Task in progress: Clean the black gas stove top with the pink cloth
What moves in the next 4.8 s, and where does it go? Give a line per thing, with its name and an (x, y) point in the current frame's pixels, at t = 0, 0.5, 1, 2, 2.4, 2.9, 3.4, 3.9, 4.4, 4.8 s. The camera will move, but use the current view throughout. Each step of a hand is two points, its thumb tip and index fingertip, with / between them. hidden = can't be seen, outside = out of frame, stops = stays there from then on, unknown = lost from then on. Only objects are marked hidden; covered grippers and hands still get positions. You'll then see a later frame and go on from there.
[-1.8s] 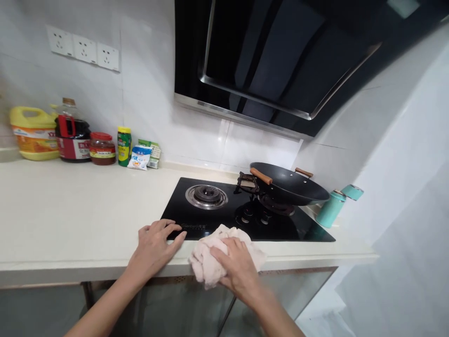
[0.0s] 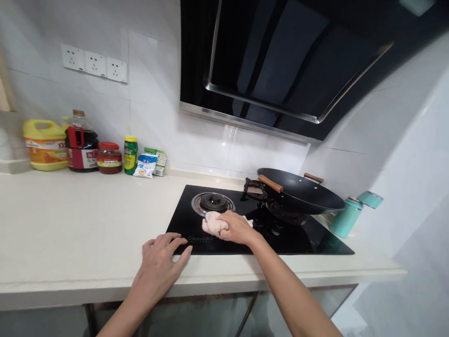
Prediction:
pink cloth: (219, 224) (283, 239) (267, 227) (307, 244) (279, 224) (215, 225) (199, 252) (203, 250) (195, 251) (194, 253)
left hand: (187, 247)/(187, 244) (187, 248)/(187, 245) (185, 247)/(185, 245) (189, 248)/(189, 246) (190, 249)/(189, 246) (189, 248)/(189, 244) (172, 238)/(172, 227) (183, 242)/(180, 229) (168, 241)/(167, 225) (207, 244)/(203, 229)
right hand: (221, 234)/(216, 222) (286, 236)/(288, 235) (260, 214)/(258, 209) (303, 236)/(295, 228) (273, 215)/(267, 209) (218, 228)/(208, 218) (200, 235)/(193, 230) (205, 223)/(199, 218) (224, 220)/(220, 220) (243, 244)/(240, 244)

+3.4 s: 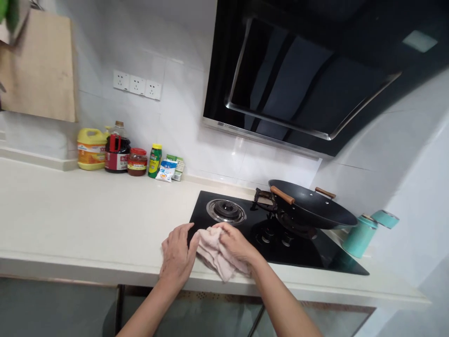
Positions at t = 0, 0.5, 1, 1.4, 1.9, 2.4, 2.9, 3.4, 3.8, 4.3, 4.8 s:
pink cloth: (217, 251) (220, 249) (213, 250) (211, 252) (244, 251) (196, 239) (119, 250) (203, 274) (246, 278) (128, 268) (138, 272)
left hand: (195, 235)/(194, 226) (204, 240)/(201, 229) (191, 238)/(189, 224) (224, 245)/(219, 232) (263, 249)/(255, 237) (205, 239)/(207, 229) (134, 243)/(136, 237) (228, 296)/(227, 267) (260, 306)/(265, 279) (134, 290)/(138, 256) (156, 281)/(158, 254)
right hand: (219, 236)/(212, 230) (224, 225)/(218, 221) (239, 225)/(234, 225) (256, 249)/(252, 250) (269, 247)/(262, 248) (264, 249)/(260, 250) (262, 250)/(258, 253) (263, 250)/(260, 253) (267, 250)/(260, 252) (261, 251)/(257, 255) (259, 252)/(256, 255)

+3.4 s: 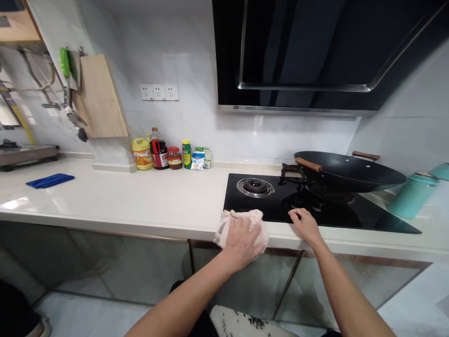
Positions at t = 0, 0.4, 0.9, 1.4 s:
pink cloth: (241, 230) (277, 233) (190, 228) (197, 230)
left hand: (263, 244)/(260, 225) (291, 251)/(294, 233) (197, 241)/(194, 221) (209, 236)/(206, 220)

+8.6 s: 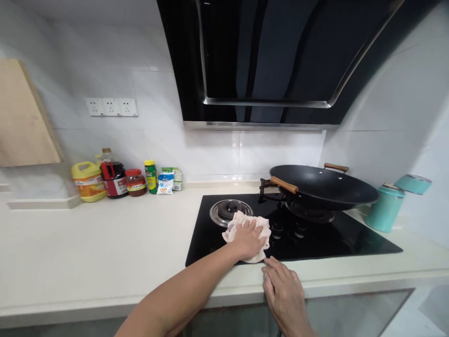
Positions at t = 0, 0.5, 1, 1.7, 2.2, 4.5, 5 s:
pink cloth: (248, 236) (196, 258) (184, 275) (250, 231) (253, 264) (213, 292) (257, 289)
left hand: (267, 238)/(263, 227) (211, 251)/(209, 235) (199, 278)/(201, 260) (267, 224)/(263, 220) (280, 273)/(275, 253) (232, 320)/(230, 283) (267, 304)/(267, 278)
right hand: (270, 275)/(263, 272) (271, 284)/(265, 276) (271, 289)/(265, 276) (273, 287)/(265, 275) (288, 294)/(282, 284) unknown

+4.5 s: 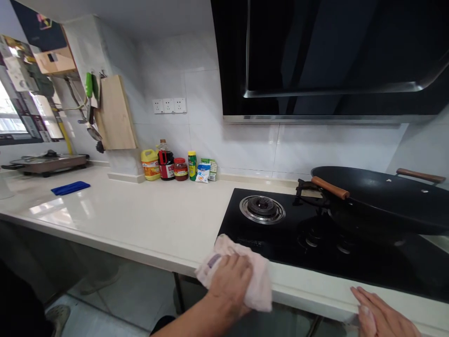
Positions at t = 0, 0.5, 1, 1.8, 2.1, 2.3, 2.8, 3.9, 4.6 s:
pink cloth: (236, 272) (281, 285) (165, 250) (261, 279) (281, 283) (298, 285) (257, 278) (424, 311) (273, 263)
left hand: (252, 303)/(253, 270) (291, 303)/(294, 278) (178, 252)/(177, 237) (282, 309)/(281, 281) unknown

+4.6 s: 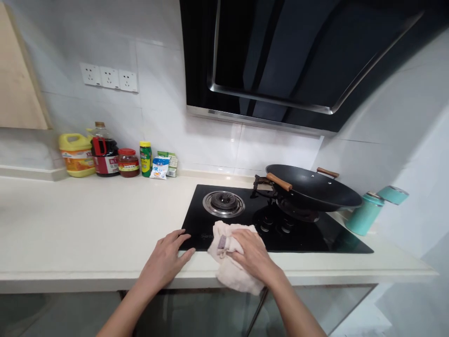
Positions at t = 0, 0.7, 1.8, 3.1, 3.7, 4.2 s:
pink cloth: (235, 256) (310, 240) (246, 216) (223, 229) (213, 263) (224, 250)
left hand: (191, 248)/(190, 237) (191, 248)/(190, 237) (190, 248)/(190, 237) (190, 245)/(189, 230) (183, 238)/(186, 233) (184, 240)/(187, 236)
right hand: (229, 252)/(228, 239) (304, 224)/(308, 224) (247, 218)/(249, 214) (215, 234)/(213, 222) (212, 279)/(207, 261) (225, 243)/(223, 234)

